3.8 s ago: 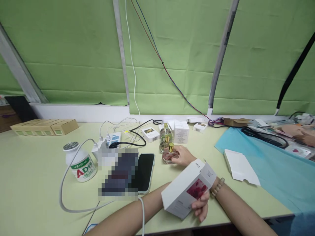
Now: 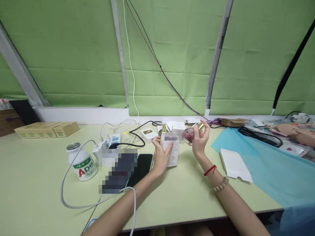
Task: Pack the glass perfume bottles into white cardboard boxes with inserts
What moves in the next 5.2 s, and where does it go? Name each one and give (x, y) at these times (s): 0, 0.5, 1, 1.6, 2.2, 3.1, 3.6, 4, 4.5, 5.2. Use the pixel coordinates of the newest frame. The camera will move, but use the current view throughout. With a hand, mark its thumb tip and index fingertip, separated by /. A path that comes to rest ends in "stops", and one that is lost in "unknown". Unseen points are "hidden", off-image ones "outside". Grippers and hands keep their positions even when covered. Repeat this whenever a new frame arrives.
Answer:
pink glass perfume bottle with gold cap: (190, 134) (183, 137) (181, 140) (181, 142) hidden hidden hidden hidden hidden hidden
white printed perfume box: (170, 149) (177, 154) (179, 155) (179, 157) (178, 156) (172, 142) (172, 142) (172, 142) (172, 142) (173, 146)
left hand: (170, 142)/(161, 139) (180, 149)/(175, 137) (183, 151)/(169, 141) (182, 152)/(169, 144) (181, 151)/(168, 145) (174, 143)/(166, 138) (175, 145)/(168, 137) (176, 144)/(169, 137) (176, 145)/(169, 137) (173, 145)/(166, 135)
right hand: (196, 126)/(201, 121) (185, 134)/(192, 127) (183, 134)/(185, 132) (179, 140)/(178, 140) (178, 140)/(182, 147) (174, 143)/(171, 144) (175, 143)/(171, 142) (175, 143)/(172, 142) (175, 143)/(173, 142) (180, 139)/(177, 140)

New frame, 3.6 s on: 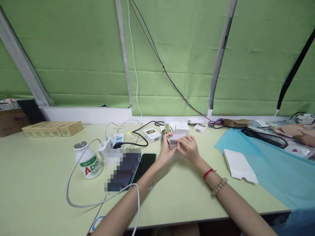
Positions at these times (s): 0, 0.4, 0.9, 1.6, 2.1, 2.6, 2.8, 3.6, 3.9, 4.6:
white printed perfume box: (176, 141) (176, 141) (176, 141) (177, 146) (177, 146) (177, 145) (178, 146) stops
left hand: (179, 144)/(172, 136) (180, 143)/(172, 136) (179, 144)/(172, 136) (177, 144)/(170, 134) (176, 144)/(178, 138) (176, 145)/(175, 141) stops
right hand: (179, 142)/(175, 141) (179, 143)/(176, 142) (179, 143)/(176, 141) (184, 139)/(181, 140) (186, 138)/(183, 138) (184, 138)/(181, 137) (182, 137)/(185, 128) (180, 135)/(179, 136) (180, 136)/(179, 137) (180, 138)/(178, 139)

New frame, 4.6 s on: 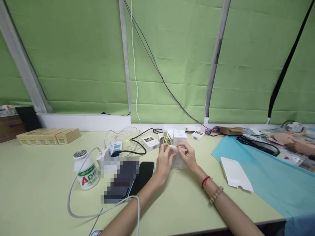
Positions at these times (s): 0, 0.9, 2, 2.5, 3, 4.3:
left hand: (173, 153)/(174, 151) (171, 148)/(169, 148) (173, 151)/(172, 145) (172, 151)/(172, 145) (173, 153)/(174, 146) (182, 169)/(176, 153)
right hand: (179, 147)/(177, 148) (179, 146)/(177, 148) (178, 147)/(178, 147) (178, 146)/(177, 146) (178, 147)/(177, 148) (175, 155)/(174, 149)

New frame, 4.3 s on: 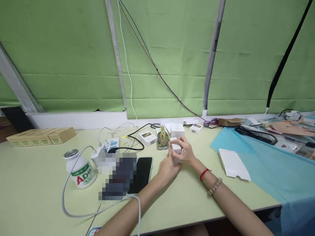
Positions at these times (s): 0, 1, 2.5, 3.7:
white printed perfume box: (176, 147) (178, 141) stops
left hand: (180, 163)/(173, 148) (180, 171)/(180, 161) (178, 175)/(185, 177) (181, 184)/(186, 188)
right hand: (172, 150)/(171, 143) (178, 143)/(183, 131) (178, 151)/(184, 144) (185, 141)/(184, 139)

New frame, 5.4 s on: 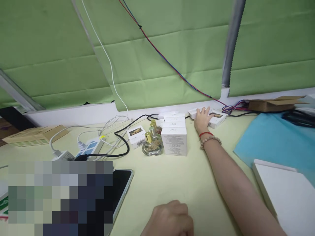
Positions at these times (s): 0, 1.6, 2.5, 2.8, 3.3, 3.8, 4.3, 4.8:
white printed perfume box: (198, 114) (214, 140) (168, 167) (158, 168) (163, 171) (161, 173) (160, 168) (151, 151)
white cardboard insert: (288, 197) (288, 197) (288, 197) (288, 197) (281, 193) (238, 166) (217, 164) (215, 168)
left hand: (178, 231)/outside (173, 221)/(177, 190) (171, 188)/(160, 170) (155, 170)/(165, 166) (161, 174)/(169, 168) (160, 181)/(156, 169) (158, 178)/(152, 156) (165, 192)/(171, 175)
right hand: (199, 116)/(198, 111) (219, 132)/(207, 135) (171, 159)/(175, 168) (205, 146)/(206, 154) (213, 154)/(224, 147) (221, 149)/(220, 139) (203, 152)/(210, 146) (205, 155)/(215, 152)

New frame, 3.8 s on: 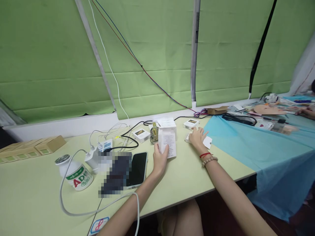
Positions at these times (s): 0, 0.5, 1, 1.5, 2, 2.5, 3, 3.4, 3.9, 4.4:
white printed perfume box: (167, 142) (166, 141) (160, 135) stops
white cardboard insert: (201, 140) (192, 141) (191, 142) (192, 156) (171, 151) (172, 151) (173, 155) (172, 155) (173, 157) (175, 156)
left hand: (167, 145)/(163, 143) (165, 145)/(160, 138) (170, 150)/(171, 143) (177, 150)/(173, 160) (160, 141)/(165, 143) (162, 141)/(161, 137) (163, 142)/(162, 141) (162, 142)/(162, 140) (165, 146)/(164, 140) (164, 145)/(163, 139)
right hand: (193, 133)/(193, 130) (185, 137)/(188, 134) (186, 137)/(191, 136) (184, 146)/(188, 148) (173, 138)/(170, 142) (176, 143)/(175, 136) (174, 146)/(174, 138) (174, 147)/(176, 140) (173, 145)/(173, 139) (176, 141)/(175, 140)

